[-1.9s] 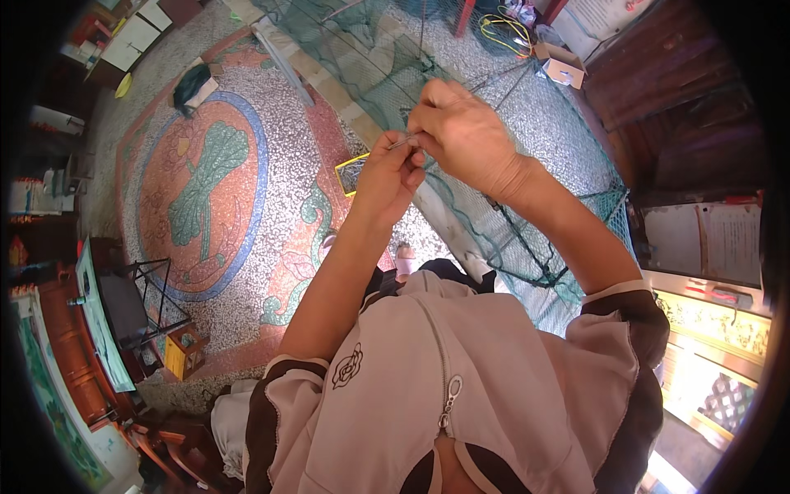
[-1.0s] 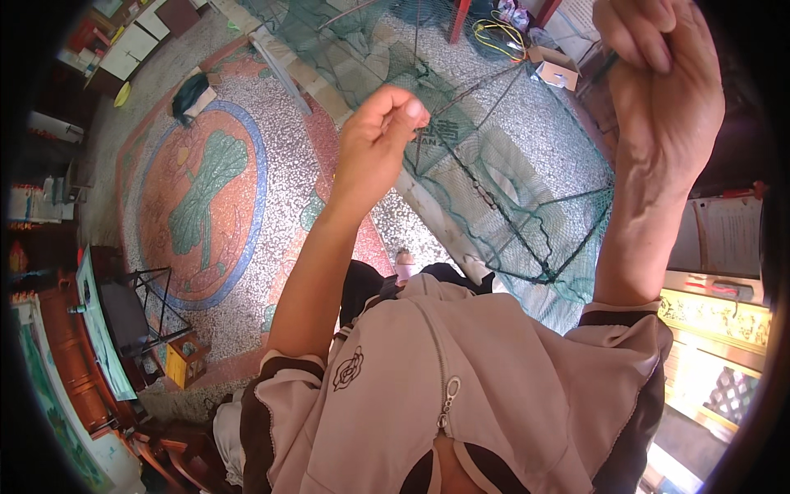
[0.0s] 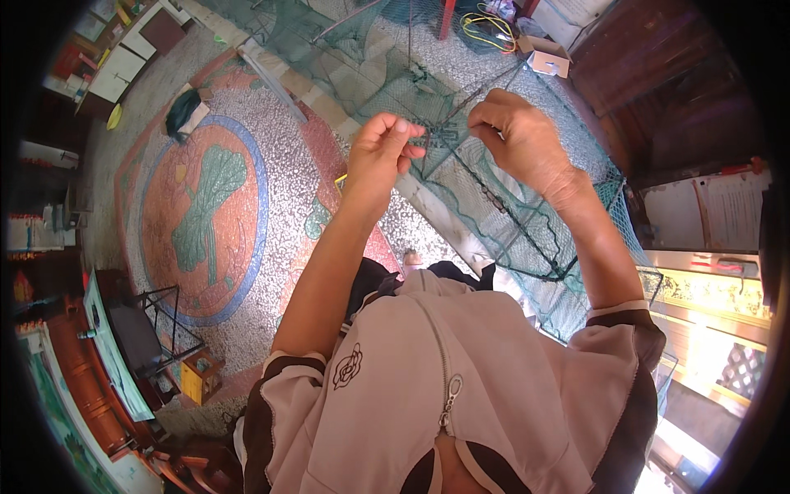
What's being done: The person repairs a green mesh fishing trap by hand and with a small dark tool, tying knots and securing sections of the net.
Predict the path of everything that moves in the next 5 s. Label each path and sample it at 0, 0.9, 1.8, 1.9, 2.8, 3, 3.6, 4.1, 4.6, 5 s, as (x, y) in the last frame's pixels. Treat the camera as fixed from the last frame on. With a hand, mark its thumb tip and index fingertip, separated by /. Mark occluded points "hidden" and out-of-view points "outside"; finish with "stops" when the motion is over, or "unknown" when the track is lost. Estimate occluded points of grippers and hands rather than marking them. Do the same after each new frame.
dark netting needle with metal tip: (476, 128) (427, 130) (596, 165) (589, 200) (541, 127) (432, 108) (416, 110) (322, 143) (368, 38) (541, 23)
left hand: (405, 121)/(413, 129) (414, 129)/(414, 127) (448, 145)/(450, 138) (453, 146)/(455, 137) (390, 82)/(393, 92) (384, 83)/(387, 93) (374, 101)/(377, 113) (373, 131)/(380, 119) (380, 154)/(382, 140) (360, 107)/(367, 111)
right hand: (482, 126)/(481, 122) (428, 140)/(428, 129) (716, 170)/(692, 114) (730, 200)/(707, 134) (533, 128)/(534, 121) (444, 108)/(447, 102) (423, 116)/(422, 105) (333, 148)/(333, 129) outside outside

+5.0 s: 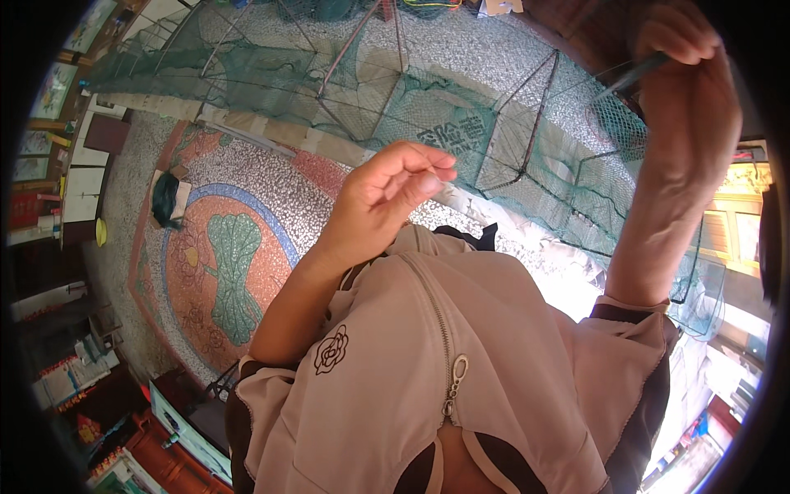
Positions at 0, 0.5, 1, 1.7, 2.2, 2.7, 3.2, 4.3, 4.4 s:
dark netting needle with metal tip: (642, 69) (528, 93) (447, 122) (401, 174) (397, 49) (657, 106) (463, 197) (435, 124) (437, 125)
left hand: (439, 182)/(443, 179) (365, 126)/(377, 140) (383, 135)/(392, 149) (374, 159)/(380, 165) (428, 168)/(422, 154) (412, 121)/(420, 135) (441, 92)/(431, 105) (436, 91)/(435, 103) (433, 88)/(430, 99)

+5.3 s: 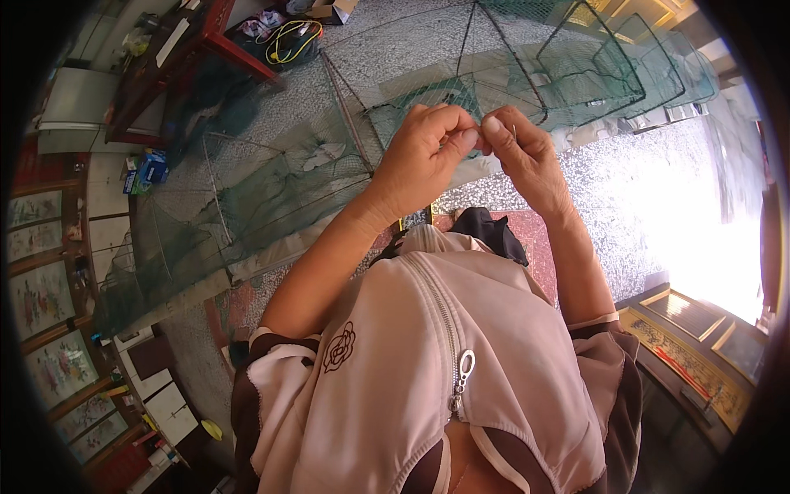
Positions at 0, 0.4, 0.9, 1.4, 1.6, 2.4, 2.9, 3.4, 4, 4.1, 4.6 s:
dark netting needle with metal tip: (484, 131) (521, 120) (527, 54) (534, 58) (539, 46) (506, 70) (503, 72) (506, 86) (490, 114) (495, 126) (566, 116)
long green mesh fishing trap: (397, 114) (397, 114) (405, 128) (411, 127) (409, 130) (418, 118) stops
left hand: (473, 139)/(475, 137) (433, 212)/(438, 193) (368, 201)/(366, 195) (342, 162)/(331, 161) (349, 191)/(344, 190) (439, 153)/(443, 143) (456, 136)/(461, 129) (460, 129)/(459, 123) (466, 150)/(468, 141) (469, 157)/(470, 145) (464, 156)/(470, 146)
right hand: (484, 123)/(478, 138) (490, 108)/(507, 147) (514, 1)/(521, 54) (512, 17)/(530, 71) (512, 26)/(542, 85) (482, 76)/(504, 79) (480, 78)/(504, 83) (485, 88)/(509, 94) (467, 121)/(491, 115) (474, 136)/(494, 127) (578, 64)/(534, 65)

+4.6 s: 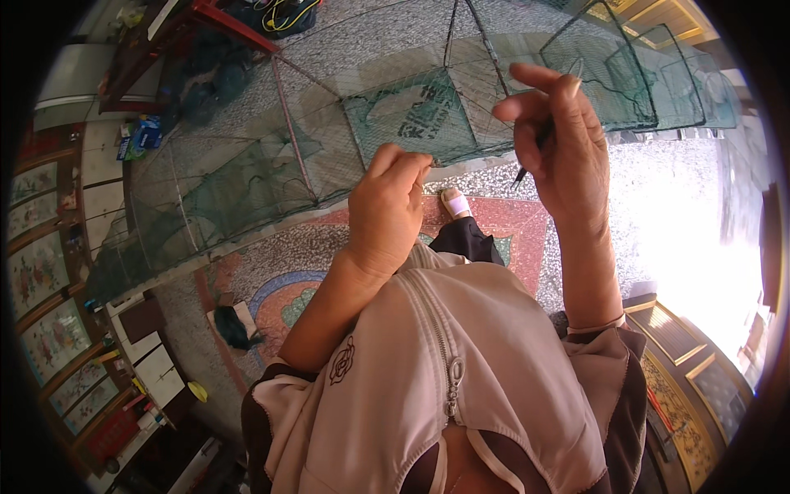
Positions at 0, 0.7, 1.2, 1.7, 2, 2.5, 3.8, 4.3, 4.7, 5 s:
dark netting needle with metal tip: (538, 143) (530, 72) (480, 74) (470, 113) (201, 337) (165, 338) (444, 166) (432, 155) (440, 155) (450, 154)
left hand: (420, 167)/(427, 157) (422, 168)/(427, 159) (426, 166)/(429, 159) (427, 163)/(427, 156) (426, 160)/(428, 153) (431, 164)/(434, 153) (422, 145)/(418, 146) (415, 144)/(417, 146) (419, 155)/(419, 150) (433, 165)/(438, 151)
right hand: (566, 77)/(507, 71) outside unknown

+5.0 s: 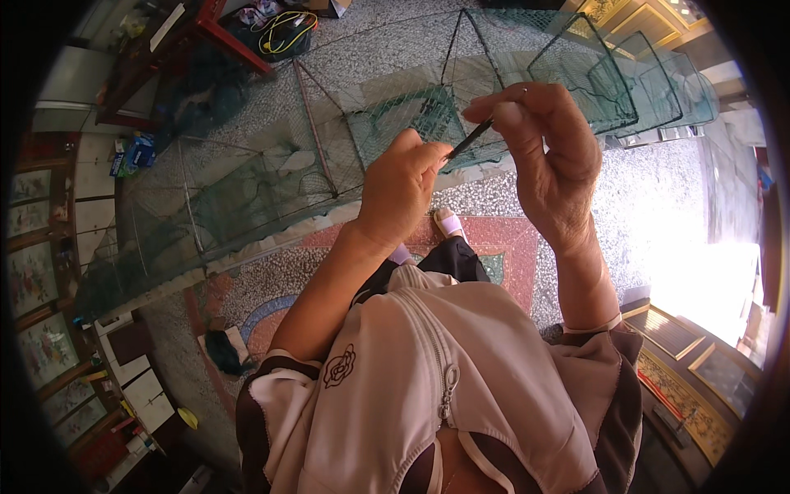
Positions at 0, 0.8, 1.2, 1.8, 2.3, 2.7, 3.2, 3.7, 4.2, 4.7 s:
dark netting needle with metal tip: (475, 133) (480, 169) (441, 182) (363, 399) (306, 406) (431, 185) (464, 57) (444, 138) (431, 155) (430, 175)
left hand: (443, 164)/(447, 152) (440, 157)/(446, 148) (437, 172)/(444, 153) (435, 157)/(444, 148) (435, 165)/(453, 147) (426, 208)/(431, 199) (408, 212)/(422, 213) (377, 223)/(390, 216) (380, 219)/(393, 213) (405, 222)/(415, 217)
right hand: (492, 111)/(497, 104) (476, 174)/(475, 167) (438, 192)/(437, 173) (389, 386)/(386, 379) (359, 410)/(358, 392) (482, 177)/(471, 163) (472, 60)/(466, 55) (456, 124)/(456, 122) (436, 135)/(434, 139) (439, 181)/(431, 182)

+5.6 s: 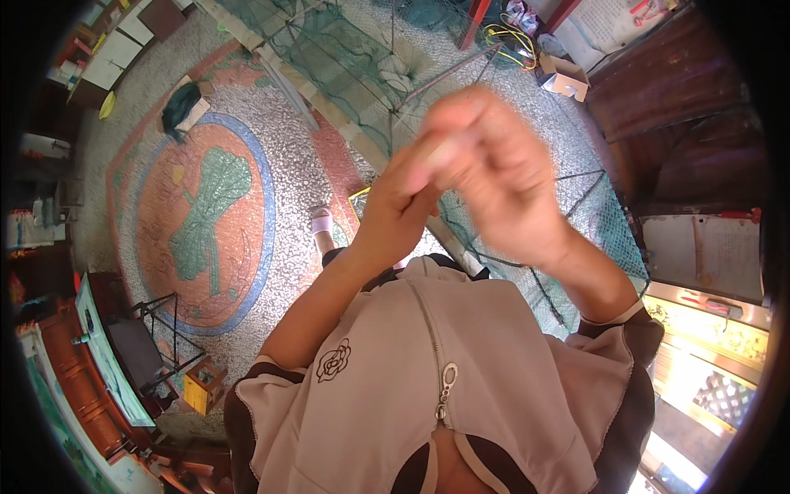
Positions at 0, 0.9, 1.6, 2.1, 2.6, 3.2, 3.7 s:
dark netting needle with metal tip: hidden hidden hidden (477, 156) (474, 167) (442, 190) (362, 240)
left hand: (445, 193)/(448, 177) (459, 178)/(461, 180) (462, 189)/(469, 179) (390, 164)/(403, 170) (411, 179)/(421, 189) (421, 188)/(422, 195) (433, 190)/(435, 186)

